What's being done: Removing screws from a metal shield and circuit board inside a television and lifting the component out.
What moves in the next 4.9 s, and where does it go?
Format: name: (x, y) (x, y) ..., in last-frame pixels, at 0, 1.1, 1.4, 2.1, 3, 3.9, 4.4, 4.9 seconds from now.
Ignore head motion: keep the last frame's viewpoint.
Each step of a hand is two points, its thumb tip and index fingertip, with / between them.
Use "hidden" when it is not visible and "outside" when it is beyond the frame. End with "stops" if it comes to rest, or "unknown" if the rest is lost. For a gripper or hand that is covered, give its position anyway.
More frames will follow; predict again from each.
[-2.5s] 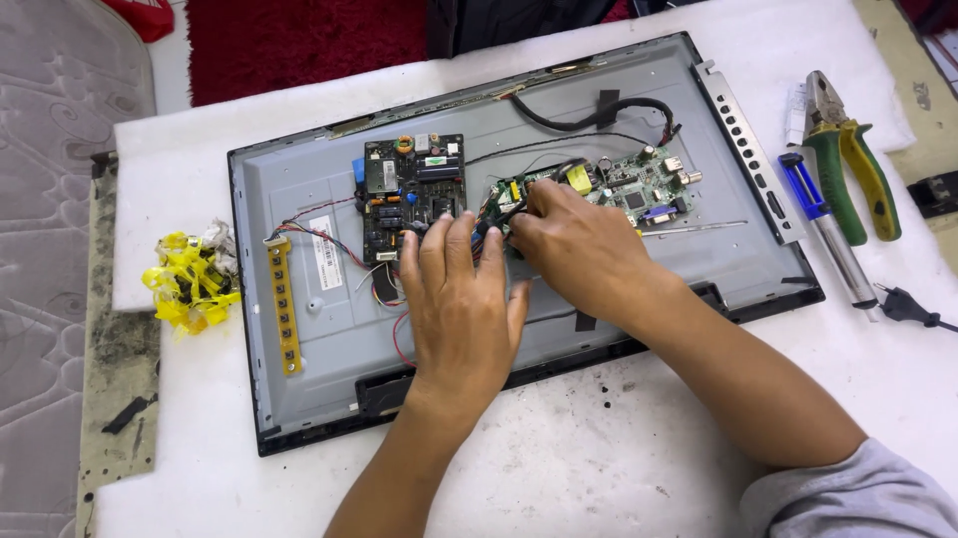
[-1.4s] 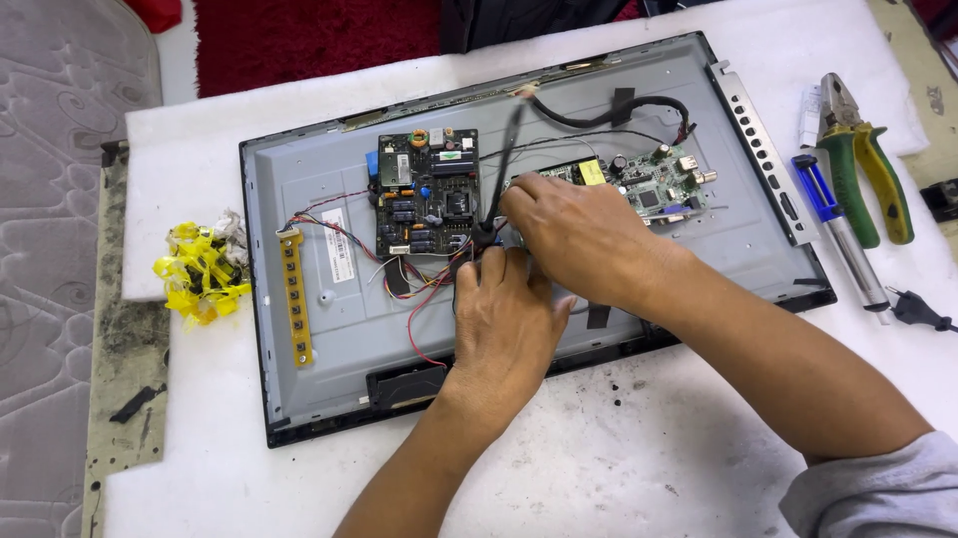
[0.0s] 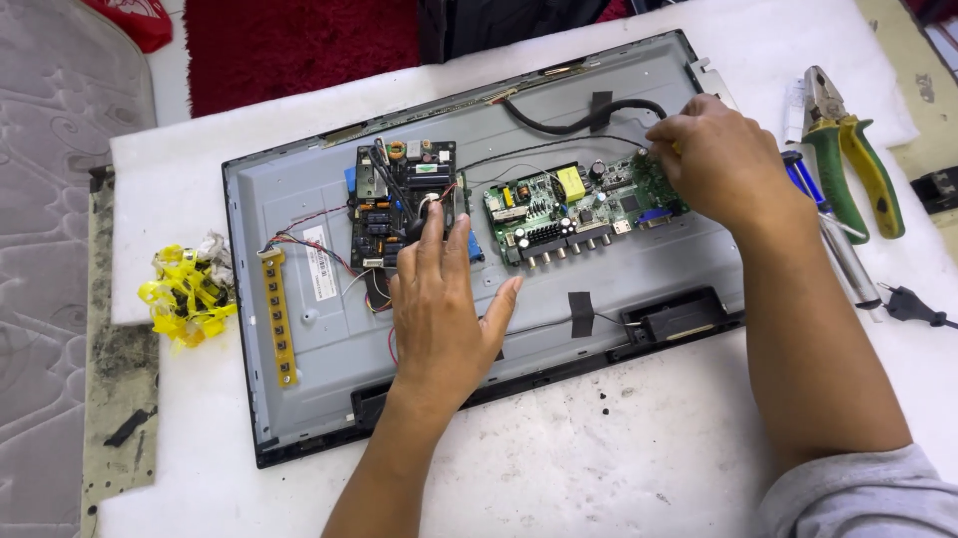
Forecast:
yellow and black screwdriver: (826, 220) (836, 156) (839, 180) (804, 245) (764, 218) (743, 164) (509, 154) (495, 157)
taped bundle of coloured wires: (407, 212) (476, 239) (476, 239) (476, 231) (470, 238) (453, 227) stops
left hand: (515, 279)/(462, 218) (608, 307)/(574, 238) (602, 312)/(575, 239) (506, 276)/(472, 216) (533, 300)/(512, 285) (515, 293)/(485, 242) (535, 301)/(503, 239) (536, 303)/(502, 238)
right hand: (651, 146)/(651, 138) (647, 134)/(639, 146) (640, 125)/(634, 128) (620, 253)/(612, 207) (616, 231)/(621, 226) (813, 77)/(744, 81) (543, 27)/(507, 51) (518, 31)/(486, 57)

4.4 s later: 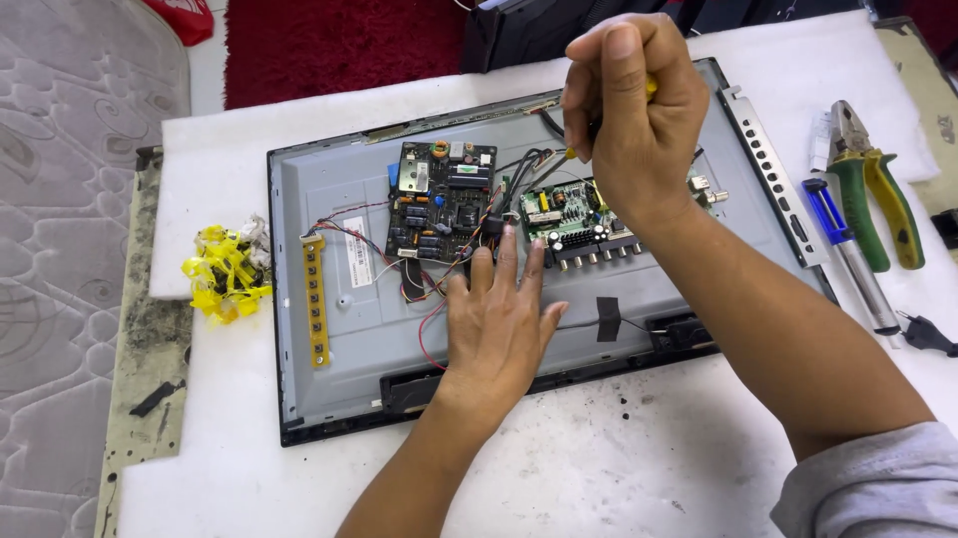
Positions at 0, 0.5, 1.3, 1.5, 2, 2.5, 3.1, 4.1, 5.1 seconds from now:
yellow and black screwdriver: (573, 152) (559, 155) (526, 146) (522, 142) (530, 75) (523, 161) (530, 117) (516, 82) (543, 76)
right hand: (623, 38)/(581, 59) (599, 40)/(560, 63) (492, 21)/(445, 47) (496, 17)/(452, 49) (493, 30)/(469, 47) (540, 9)/(515, 45) outside/(514, 71) (530, 17)/(516, 44) (577, 11)/(535, 52)

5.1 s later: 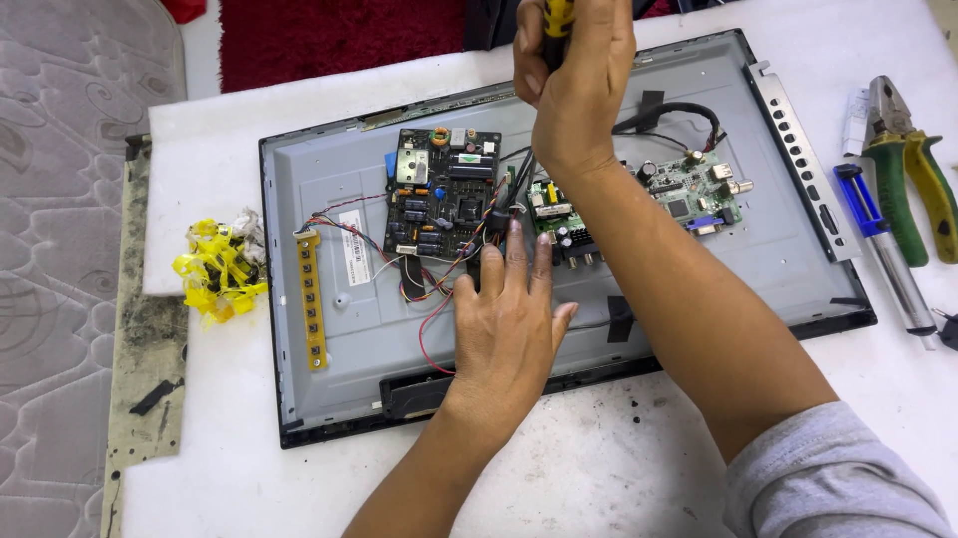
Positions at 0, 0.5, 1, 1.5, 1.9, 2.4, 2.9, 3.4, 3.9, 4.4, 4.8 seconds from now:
yellow and black screwdriver: (552, 57) (535, 69) (534, 48) (533, 26) (532, 7) (526, 11) (509, 90) (527, 89) (594, 105) (569, 102) (567, 101)
left hand: (572, 305)/(545, 235) (573, 305)/(545, 235) (572, 304)/(543, 235) (572, 307)/(544, 235) (570, 304)/(537, 242) (526, 279)/(496, 233) (528, 281)/(496, 233) (530, 279)/(496, 232) (527, 270)/(511, 237) (530, 284)/(504, 232) (530, 286)/(505, 232)
right hand: outside/(544, 29) outside/(534, 7) (529, 5)/(523, 13) (513, 6)/(510, 16) (514, 5)/(514, 2) (504, 15)/(511, 18) (518, 11)/(500, 35) outside/(509, 23) outside/(599, 22) outside/(568, 40) outside/(562, 39)

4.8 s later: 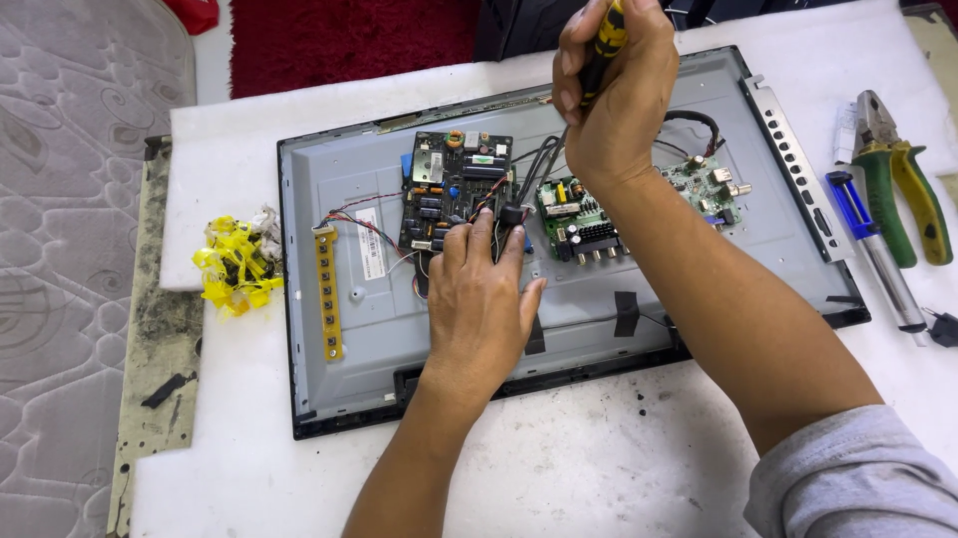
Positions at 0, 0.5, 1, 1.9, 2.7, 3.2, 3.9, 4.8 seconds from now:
yellow and black screwdriver: (585, 99) (569, 103) (563, 89) (562, 95) (621, 122) (898, 215) outside (743, 205)
left hand: (541, 281)/(517, 229) (542, 283)/(518, 230) (543, 284)/(518, 231) (542, 285)/(517, 233) (563, 263)/(528, 213) (629, 333)/(632, 326) (604, 451)/(634, 465) (519, 298)/(547, 296)
right hand: (638, 1)/(582, 43) (606, 5)/(534, 23) outside/(529, 23) outside/(551, 46) outside/(639, 27) outside outside (837, 141)/(782, 142)

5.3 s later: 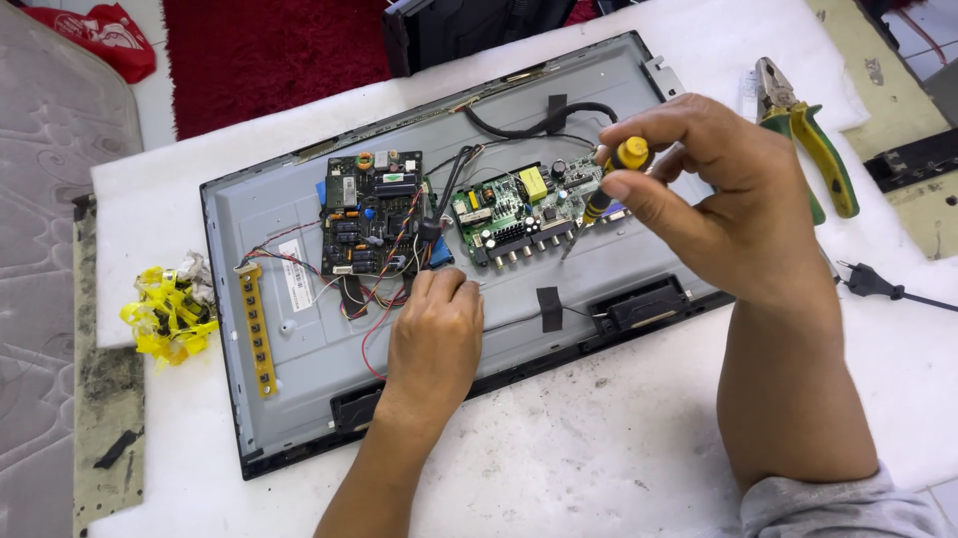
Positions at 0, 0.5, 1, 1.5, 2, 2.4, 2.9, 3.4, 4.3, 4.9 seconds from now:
green main circuit board: (548, 206) (548, 206) (546, 198) (534, 165) (538, 150) (538, 115) (446, 187) (533, 219) (607, 270) (400, 167)
yellow and black screwdriver: (596, 209) (623, 190) (590, 213) (591, 174) (599, 158) (663, 160) (528, 255) (598, 233) (628, 169) (728, 167)
taped bundle of coloured wires: (428, 230) (428, 230) (428, 230) (427, 229) (426, 228) (430, 233) (414, 242) (390, 254) stops
left hand: (473, 290)/(472, 296) (493, 283)/(480, 268) (483, 280)/(470, 262) (449, 269)/(439, 252) (447, 266)/(437, 250) (421, 269)/(444, 246) (380, 262)/(388, 230) (483, 287)/(479, 244) (556, 319)/(553, 276) (355, 268)/(341, 222)
right hand: (604, 178)/(615, 146) (576, 218)/(580, 177) (563, 236)/(558, 207) (556, 172)/(547, 146) (584, 158)/(564, 121) (617, 123)/(631, 88) (484, 224)/(471, 224) (551, 239)/(552, 217) (594, 152)/(595, 138) (637, 164)/(671, 90)

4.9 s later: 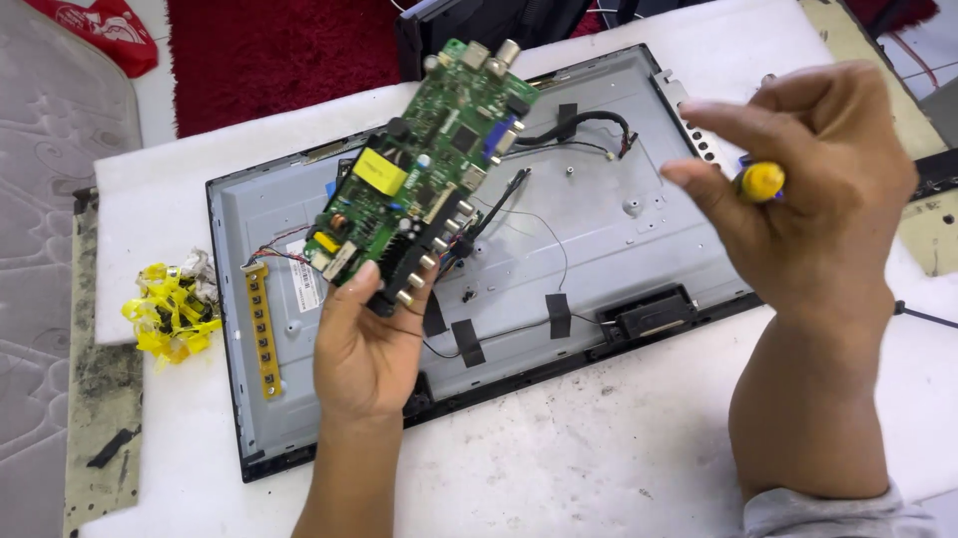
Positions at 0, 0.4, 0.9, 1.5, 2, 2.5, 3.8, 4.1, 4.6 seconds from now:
green main circuit board: (419, 172) (409, 176) (448, 189) (508, 234) (521, 236) (522, 234) (513, 233) (527, 232) (511, 211)
yellow and black screwdriver: (757, 182) (549, 197) (555, 243) (565, 259) stops
left hand: (372, 271)/(357, 225) (357, 268)/(342, 234) (402, 272)/(387, 227) (447, 284)/(435, 241) (458, 277)/(447, 240) (459, 274)/(443, 239) (418, 258)/(396, 224) (378, 270)/(409, 221) (420, 266)/(417, 274)
right hand: (661, 176)/(696, 105) (554, 228)/(520, 221) (576, 235)/(542, 225) (588, 205)/(584, 161) (583, 212)/(595, 179) (588, 199)/(600, 181) (609, 272)/(589, 161) (614, 232)/(601, 188) (597, 214)/(599, 218)

